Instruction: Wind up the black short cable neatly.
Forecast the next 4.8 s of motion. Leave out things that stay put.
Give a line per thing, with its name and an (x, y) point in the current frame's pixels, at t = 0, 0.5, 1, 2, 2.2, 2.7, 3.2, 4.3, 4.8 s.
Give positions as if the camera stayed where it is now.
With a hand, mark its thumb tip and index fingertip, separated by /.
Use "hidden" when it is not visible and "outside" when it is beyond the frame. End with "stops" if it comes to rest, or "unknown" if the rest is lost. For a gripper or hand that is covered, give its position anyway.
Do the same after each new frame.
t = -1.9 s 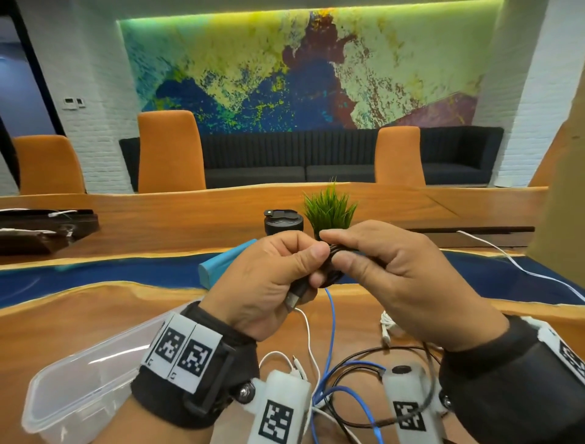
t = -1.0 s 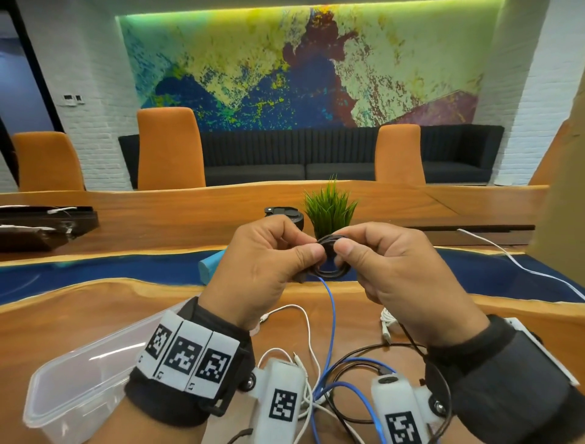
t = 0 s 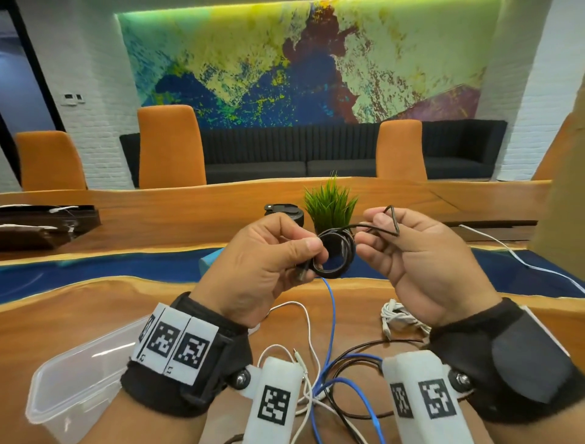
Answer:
black short cable: (335, 252) (338, 251) (333, 243) (313, 231) (330, 240) (330, 238) (333, 239) (353, 274) (334, 255)
left hand: (316, 245)/(310, 243) (319, 244)/(313, 241) (321, 234)/(311, 234) (294, 230)/(296, 219) (312, 239)/(318, 228) (311, 235)/(318, 225) (314, 230)/(321, 219) (338, 261)/(347, 263) (320, 244)/(325, 237)
right hand: (378, 215)/(365, 212) (356, 229)/(343, 223) (342, 242)/(325, 248) (390, 238)/(380, 239) (367, 238)/(364, 230) (364, 233)/(353, 222) (341, 257)/(320, 251) (362, 244)/(357, 244) (355, 263)/(350, 253)

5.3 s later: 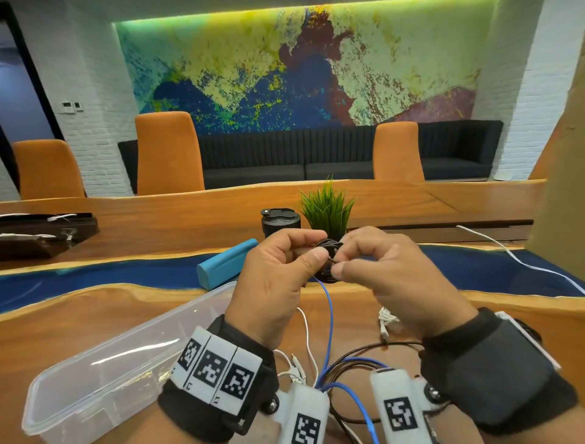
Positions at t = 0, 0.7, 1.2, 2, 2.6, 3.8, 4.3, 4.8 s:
black short cable: (328, 258) (334, 277) (322, 271) (341, 288) (325, 268) (342, 275) (327, 273) (429, 268)
left hand: (322, 253)/(324, 235) (329, 264)/(337, 253) (321, 257)/(324, 274) (345, 278)/(341, 246) (320, 252)/(325, 248) (334, 251)/(340, 245) (323, 243)/(332, 250) (331, 239)/(330, 230)
right hand: (330, 266)/(335, 270) (342, 279)/(342, 287) (327, 266)/(315, 255) (343, 247)/(353, 274) (322, 270)/(328, 256) (350, 252)/(346, 253) (333, 256)/(328, 265) (444, 252)/(441, 262)

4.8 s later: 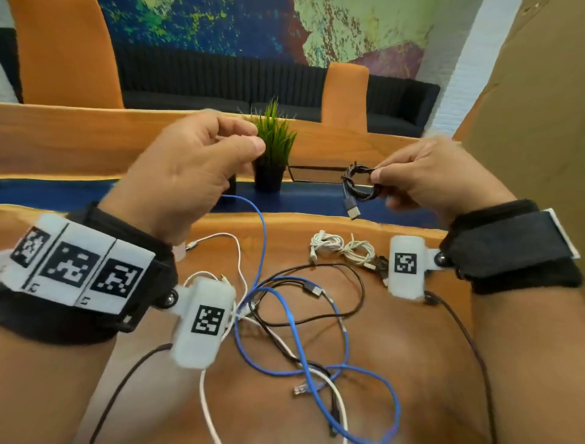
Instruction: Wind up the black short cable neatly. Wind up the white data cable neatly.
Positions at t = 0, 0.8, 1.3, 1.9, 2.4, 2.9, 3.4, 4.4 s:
black short cable: (360, 184) (393, 273) stops
white data cable: (267, 331) (267, 331) (263, 328) (272, 178) (280, 144) (214, 176) (223, 121) (238, 139)
left hand: (266, 140)/(265, 132) (150, 98)/(162, 112) (170, 118)/(175, 132) (200, 129)/(214, 139) (188, 117)/(215, 128) (172, 99)/(200, 111) (175, 80)/(199, 83) (179, 74)/(201, 104)
right hand: (375, 173)/(372, 183) (304, 208)/(308, 214) (213, 287)/(226, 287) (259, 76)/(255, 96) (259, 77)/(248, 90) (184, 176)/(188, 198) (216, 80)/(221, 98) (203, 150)/(219, 161)

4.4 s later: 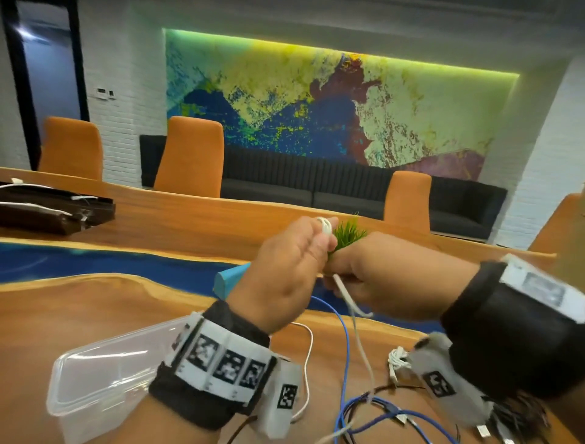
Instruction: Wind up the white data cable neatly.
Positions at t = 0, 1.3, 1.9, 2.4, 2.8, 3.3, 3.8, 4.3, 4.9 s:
white data cable: (331, 252) (338, 264) (307, 228) (329, 245) (344, 267) (367, 286) (374, 298) (326, 278) (364, 294)
left hand: (326, 231)/(332, 247) (331, 263)/(329, 281) (287, 211)/(305, 214) (331, 253)/(344, 261) (342, 247)/(343, 265) (361, 266)/(360, 273) (372, 292)/(378, 286) (319, 264)/(322, 263) (359, 280)/(359, 277)
right hand: (327, 280)/(335, 288) (370, 249)/(369, 258) (319, 303)/(330, 312) (351, 247)/(364, 262) (371, 230)/(351, 220) (377, 275)/(375, 266) (386, 281)/(385, 277) (407, 287)/(395, 283) (410, 270)/(397, 272)

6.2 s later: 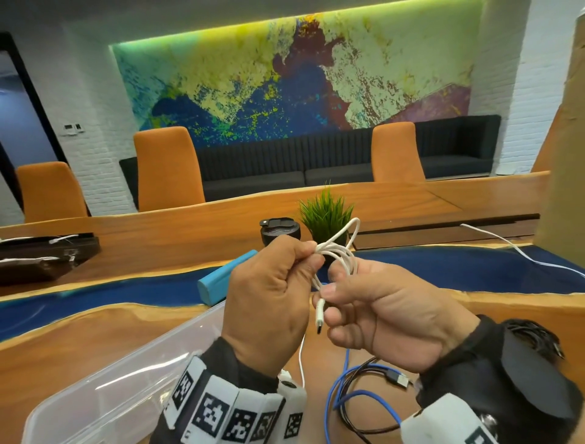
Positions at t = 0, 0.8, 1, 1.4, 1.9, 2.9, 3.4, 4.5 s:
white data cable: (335, 261) (299, 274) (302, 282) (321, 257) (332, 259) (296, 244) (334, 271) (329, 272)
left hand: (316, 257)/(317, 251) (285, 262)/(291, 262) (288, 274)/(290, 286) (302, 257)/(312, 263) (314, 254)/(324, 254) (288, 251)/(296, 252) (318, 264)/(328, 278) (325, 268)/(322, 240)
right hand: (319, 293)/(326, 278) (403, 212)/(387, 208) (402, 217)/(389, 212) (374, 242)/(367, 236) (350, 243)/(330, 246) (326, 300)/(321, 303) (337, 273)/(334, 277) (340, 277)/(341, 281)

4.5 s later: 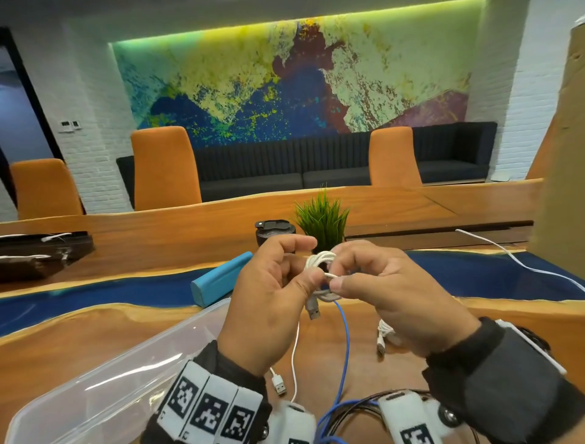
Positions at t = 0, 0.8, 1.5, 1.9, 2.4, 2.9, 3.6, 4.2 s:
white data cable: (322, 276) (337, 306) (329, 289) (317, 278) (324, 278) (317, 279) (311, 272) (319, 279)
left hand: (318, 272)/(315, 244) (333, 287)/(331, 250) (322, 264)/(327, 271) (307, 257)/(314, 269) (325, 270)/(324, 270) (317, 271)/(326, 276) (311, 268)/(325, 270) (316, 269)/(318, 288)
right hand: (332, 281)/(333, 285) (331, 267)/(323, 282) (330, 270)/(313, 281) (317, 285)/(315, 285) (330, 285)/(320, 274) (323, 276)/(330, 271) (318, 279)/(312, 265) (317, 289)/(309, 256)

